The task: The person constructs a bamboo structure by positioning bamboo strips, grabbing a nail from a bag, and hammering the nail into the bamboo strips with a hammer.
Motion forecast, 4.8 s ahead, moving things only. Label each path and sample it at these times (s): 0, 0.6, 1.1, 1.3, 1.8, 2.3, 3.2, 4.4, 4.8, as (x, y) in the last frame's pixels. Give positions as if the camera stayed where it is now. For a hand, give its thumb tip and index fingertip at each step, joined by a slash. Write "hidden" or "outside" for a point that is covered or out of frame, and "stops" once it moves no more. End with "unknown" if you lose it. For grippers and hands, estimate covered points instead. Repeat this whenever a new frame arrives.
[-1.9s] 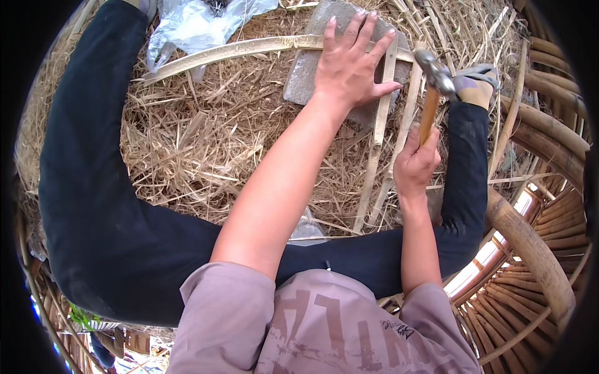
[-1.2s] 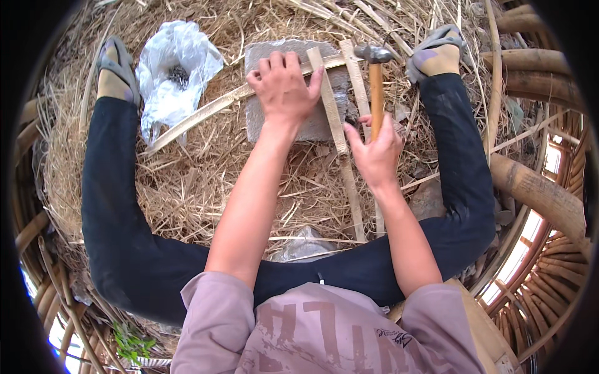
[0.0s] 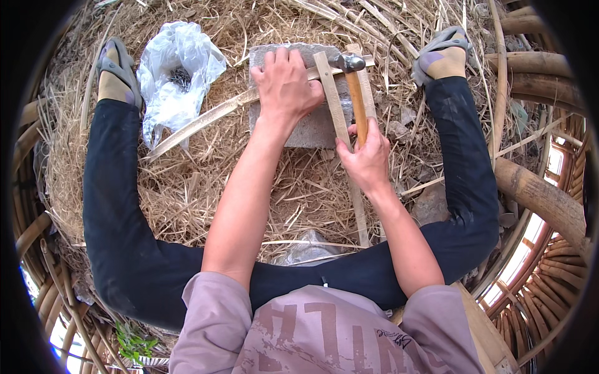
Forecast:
ball-peen hammer with wooden handle: (357, 97) (334, 139) (409, 95) (388, 92) (383, 94) (383, 87) (406, 146) (415, 74) (413, 86)
nailed frame of three bamboo strips: (311, 74) (302, 78) (302, 78) (302, 78) (302, 78) (302, 78) (314, 49) (428, 171) outside
left hand: (305, 80)/(295, 69) (211, 132)/(215, 136) (264, 109)/(225, 116) (309, 99)/(253, 85) (327, 101)/(273, 74) (318, 99)/(271, 76) (306, 60)/(306, 39) (426, 267)/(484, 157) outside/(224, 324)
right hand: (341, 140)/(356, 130) (365, 159)/(371, 158) (424, 110)/(427, 117) (402, 112)/(402, 120) (389, 113)/(389, 115) (390, 104)/(392, 102) (394, 98)/(385, 108) (423, 74)/(406, 85) (423, 80)/(404, 94)

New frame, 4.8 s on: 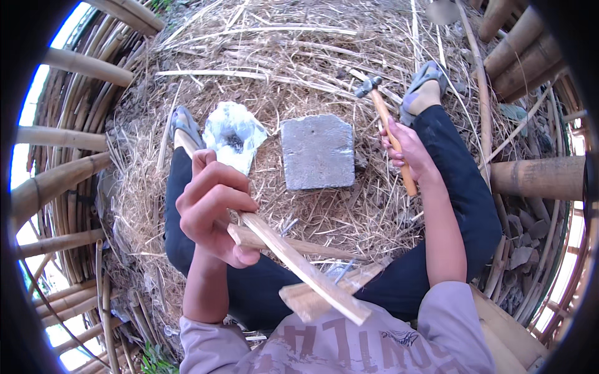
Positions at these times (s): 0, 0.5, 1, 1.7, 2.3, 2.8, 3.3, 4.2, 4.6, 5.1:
ball-peen hammer with wooden handle: (387, 126) (381, 125) (384, 126) (418, 108) (406, 112) (405, 122) (408, 121) (386, 120) (382, 119) (379, 122)
nailed frame of three bamboo strips: (267, 236) (257, 243) (270, 215) (309, 132) (317, 114) (324, 110) (327, 104) (314, 111) (312, 112) (311, 115)
left hand: (272, 265)/(248, 199) (278, 286)/(245, 217) (312, 248)/(259, 198) (335, 132)/(308, 133) (339, 113)/(313, 116) (337, 108)/(321, 102) (321, 112)/(308, 87) (303, 197)/(292, 185) (310, 201)/(299, 190) (353, 183)/(344, 183)
right hand: (390, 119)/(384, 135) (385, 121)/(382, 137) (387, 122)/(382, 137) (424, 115)/(407, 117) (383, 134)/(396, 123) (385, 128)/(397, 121) (389, 123)/(400, 120) (369, 119)/(379, 120) (365, 117)/(374, 118) (361, 119)/(372, 120)

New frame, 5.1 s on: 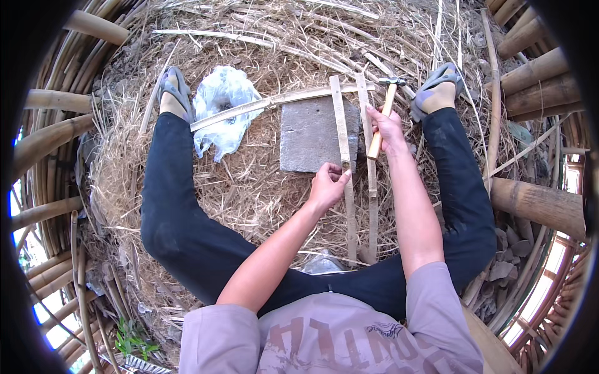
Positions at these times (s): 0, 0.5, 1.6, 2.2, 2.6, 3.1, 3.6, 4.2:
ball-peen hammer with wooden handle: (386, 112) (386, 111) (392, 113) (399, 114) (407, 112) (414, 116) (411, 109) (440, 124)
nailed frame of three bamboo strips: (314, 93) (312, 95) (323, 100) (329, 102) (332, 107) (335, 110) (332, 109) (315, 107)
left hand: (349, 171)/(338, 170) (349, 181)/(348, 183) (355, 188)/(354, 187) (286, 111)/(272, 99) (276, 111)/(268, 117) (282, 115)/(274, 121) (277, 115)/(270, 120) (265, 91)/(257, 78)
right hand: (367, 106)/(378, 109) (367, 107)/(378, 108) (376, 113)/(385, 114) (382, 115)/(390, 113) (390, 120)/(399, 116) (394, 119)/(407, 119) (387, 118)/(408, 116) (421, 140)/(431, 139)

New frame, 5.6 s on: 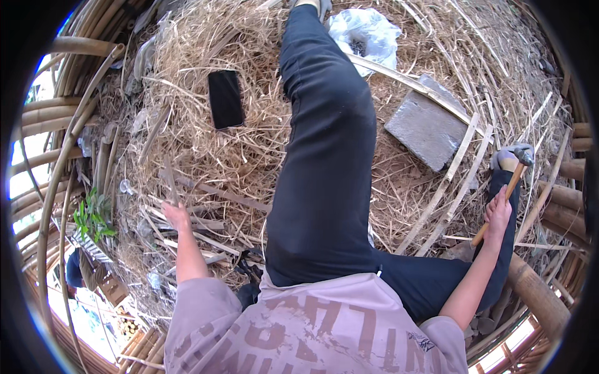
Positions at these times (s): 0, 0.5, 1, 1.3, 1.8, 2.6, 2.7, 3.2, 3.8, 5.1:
long bamboo strip with one dark side: (213, 191) (213, 193) (195, 212) (188, 217) (193, 218) (186, 232) (186, 232) (180, 227) (130, 234) (483, 166)
short pale bamboo strip: (172, 185) (193, 252) (193, 252) (193, 252) (193, 252) (190, 216) (192, 217) (192, 217) (202, 238) (202, 238)
left hand: (179, 204)/(169, 203) (202, 186)/(200, 195) (173, 195)/(181, 193) (171, 196)/(173, 191) (176, 204)/(178, 200) (203, 202)/(199, 203) (204, 203)/(200, 208) (191, 204)/(194, 206) (113, 235)/(110, 222) (427, 250)/(412, 271)

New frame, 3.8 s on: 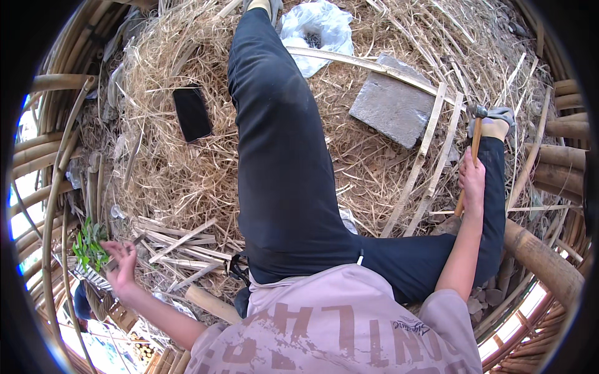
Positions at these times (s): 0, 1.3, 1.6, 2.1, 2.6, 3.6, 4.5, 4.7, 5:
ball-peen hammer with wooden handle: (474, 152) (487, 153) (482, 147) (500, 162) (498, 165) (494, 162) (483, 133) (476, 126) (492, 149)
long bamboo strip with one dark side: (126, 251) (453, 134) (470, 144) (473, 170) (471, 172) (465, 174) (480, 124) (475, 127) (473, 130)
black smartphone: (193, 112) (193, 112) (193, 112) (188, 114) (189, 103) (183, 146) (211, 134) stops
left hand: (110, 253)/(107, 242) (405, 229)/(395, 253) (407, 237)/(398, 256) (191, 107)/(167, 109) (199, 110)/(166, 102) (194, 146)/(157, 137) (412, 207)/(417, 167) (410, 201)/(416, 168) (415, 203)/(417, 185)
right hand: (467, 148)/(465, 162) (465, 164)/(449, 138) (453, 160)/(446, 139) (486, 155)/(485, 145) (485, 155)/(484, 147) (480, 153)/(478, 145) (457, 134)/(458, 120) (452, 131)/(452, 115) (462, 145)/(458, 131)

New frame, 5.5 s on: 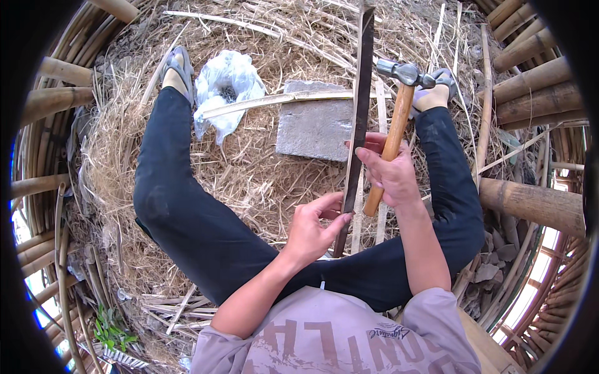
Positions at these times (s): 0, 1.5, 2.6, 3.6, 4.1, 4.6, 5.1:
ball-peen hammer with wooden handle: (396, 129) (449, 146) (503, 147) (377, 135) (411, 136) (386, 118) (513, 150)
long bamboo strip with one dark side: (358, 131) (256, 131) (318, 119) (346, 124) (368, 118) (356, 118) (309, 103)
left hand: (347, 216)/(346, 196) (310, 189)/(304, 171) (335, 206)/(329, 189) (334, 217)/(329, 200) (338, 217)/(332, 198) (336, 212)/(330, 197) (326, 201)/(318, 187)
right hand: (360, 151)/(361, 140) (430, 154)/(431, 153) (487, 142)/(476, 141) (340, 159)/(346, 131) (362, 143)/(366, 142) (363, 145)/(370, 150) (494, 149)/(495, 151)

